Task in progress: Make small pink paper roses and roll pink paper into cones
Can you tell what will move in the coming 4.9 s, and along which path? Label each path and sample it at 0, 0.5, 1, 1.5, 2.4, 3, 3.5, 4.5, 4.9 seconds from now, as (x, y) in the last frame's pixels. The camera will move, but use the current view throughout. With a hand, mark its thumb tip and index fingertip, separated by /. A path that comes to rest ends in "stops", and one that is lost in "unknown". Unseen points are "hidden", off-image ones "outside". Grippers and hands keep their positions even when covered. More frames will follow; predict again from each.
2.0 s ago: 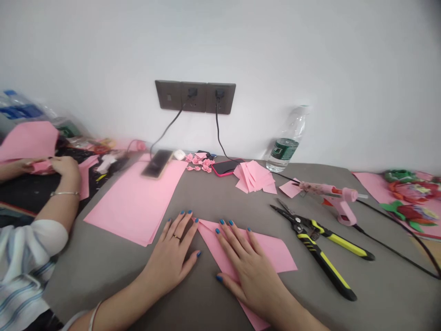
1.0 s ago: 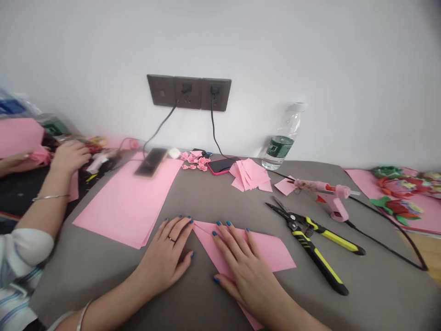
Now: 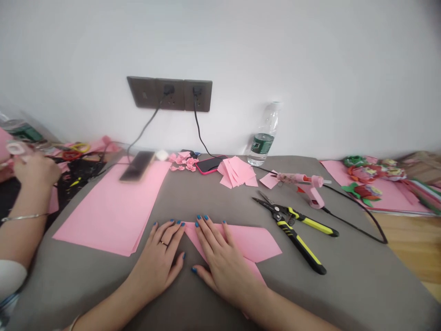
folded pink paper sheet: (236, 250) (235, 251) (236, 250) (232, 249) (233, 258) (227, 263) (236, 265) (233, 265) (233, 264)
left hand: (178, 250)/(187, 227) (179, 248)/(188, 227) (188, 246)/(192, 225) (188, 249)/(193, 226) (190, 225)/(194, 225) (187, 238)/(191, 247) (181, 266)/(199, 252) (183, 280)/(192, 248) (180, 250)/(188, 252)
right hand: (190, 267)/(194, 227) (192, 265)/(194, 227) (190, 268)/(193, 227) (207, 268)/(210, 227) (244, 245)/(237, 222) (238, 252)/(229, 247) (226, 285)/(216, 252) (210, 321)/(209, 270) (256, 324)/(238, 293)

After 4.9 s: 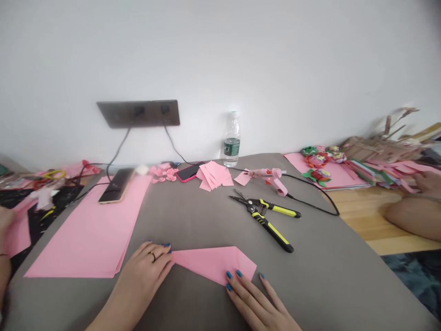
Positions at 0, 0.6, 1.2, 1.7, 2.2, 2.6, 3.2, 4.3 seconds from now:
folded pink paper sheet: (217, 263) (222, 223) (211, 221) (211, 222) (207, 229) (211, 228) (219, 229) (213, 216)
left hand: (165, 260)/(174, 260) (188, 259)/(187, 258) (181, 242)/(180, 256) (199, 242)/(199, 253) (204, 230)/(213, 252) (204, 232)/(213, 251) (213, 248)/(213, 265) (193, 230)/(198, 225)
right hand: (243, 316)/(224, 290) (245, 242)/(237, 230) (219, 221)/(216, 238) (211, 220)/(218, 239) (205, 229)/(212, 247) (210, 228)/(214, 246) (203, 232)/(198, 233) (227, 218)/(224, 213)

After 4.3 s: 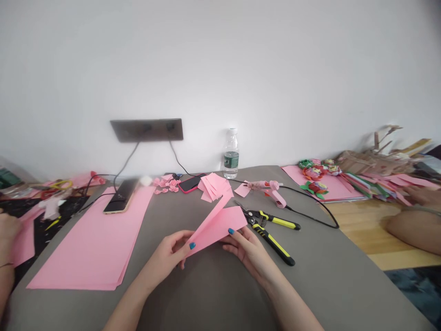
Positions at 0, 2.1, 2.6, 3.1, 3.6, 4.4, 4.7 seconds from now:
folded pink paper sheet: (215, 227) (206, 216) (220, 214) (201, 213) (192, 209) (195, 216) (193, 219)
black and yellow snips: (265, 227) (265, 227) (265, 227) (265, 227) (264, 229) (239, 256) (239, 254)
pink hot glue gun: (269, 190) hidden (289, 197) stops
left hand: (196, 240)/(200, 236) (186, 250)/(191, 249) (182, 233)/(190, 230) (206, 214)/(202, 233) (200, 212)/(201, 225) (203, 218)/(208, 234) (203, 219)/(210, 235)

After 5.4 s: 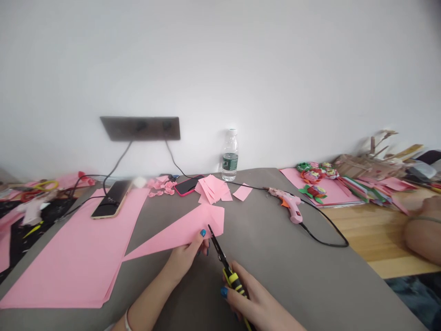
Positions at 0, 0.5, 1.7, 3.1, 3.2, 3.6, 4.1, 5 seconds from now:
folded pink paper sheet: (184, 231) (189, 235) (189, 234) (192, 239) (192, 239) (190, 241) (186, 234) (195, 233)
black and yellow snips: (231, 273) (232, 271) (228, 268) (229, 265) (229, 265) (231, 261) (251, 229) (252, 233)
left hand: (207, 229)/(206, 248) (209, 235)/(205, 257) (206, 233)/(205, 259) (211, 239)/(208, 273) (211, 240)/(208, 273) (213, 241)/(212, 272) (196, 241)/(181, 265) (201, 224)/(205, 221)
right hand: (227, 294)/(229, 288) (226, 289)/(225, 286) (222, 284)/(216, 278) (220, 274)/(210, 260) (219, 273)/(210, 263) (220, 268)/(219, 265) (241, 229)/(246, 214) (212, 246)/(213, 240)

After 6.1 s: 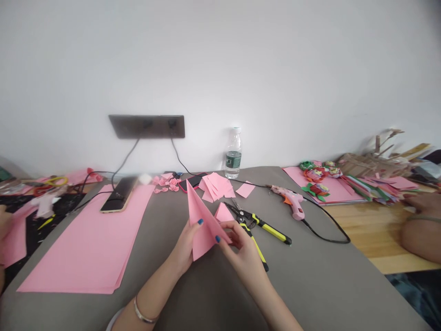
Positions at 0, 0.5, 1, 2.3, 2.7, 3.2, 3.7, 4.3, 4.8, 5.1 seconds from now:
folded pink paper sheet: (203, 223) (213, 224) (214, 228) (211, 268) (213, 266) (210, 269) stops
left hand: (204, 218)/(206, 210) (206, 219)/(212, 216) (212, 226)/(213, 218) (182, 233)/(185, 237) (183, 231)/(186, 239) (193, 233)/(195, 237) (180, 233)/(189, 234) (170, 248)/(186, 239) (182, 264)/(186, 237) (183, 262)/(183, 235)
right hand: (218, 235)/(218, 230) (232, 229)/(230, 225) (232, 224)/(231, 223) (225, 248)/(215, 252) (224, 243)/(218, 250) (224, 244)/(212, 247) (232, 263)/(204, 249) (230, 269)/(202, 254) stops

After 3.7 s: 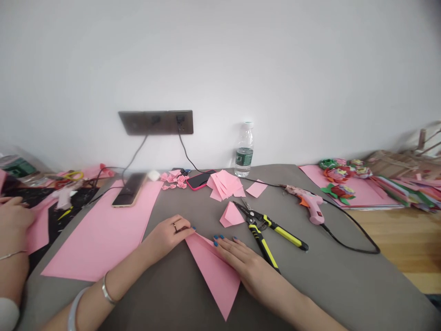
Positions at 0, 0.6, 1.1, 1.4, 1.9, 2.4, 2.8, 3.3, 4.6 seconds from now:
folded pink paper sheet: (218, 270) (217, 271) (216, 271) (215, 271) (214, 271) (212, 269) (214, 269) (217, 268) (216, 252)
left hand: (187, 231)/(197, 232) (177, 245)/(194, 237) (189, 261)/(193, 235) (190, 260)/(191, 232) (186, 253)/(190, 233) (182, 256)/(193, 236) (188, 257)/(195, 236) (192, 260)/(200, 238) (198, 259)/(202, 257)
right hand: (241, 265)/(211, 248) (238, 271)/(210, 253) (238, 272)/(210, 255) (238, 272)/(210, 255) (226, 289)/(211, 254) (199, 296)/(194, 244) (211, 311)/(204, 252) outside/(226, 277) (214, 273)/(208, 268)

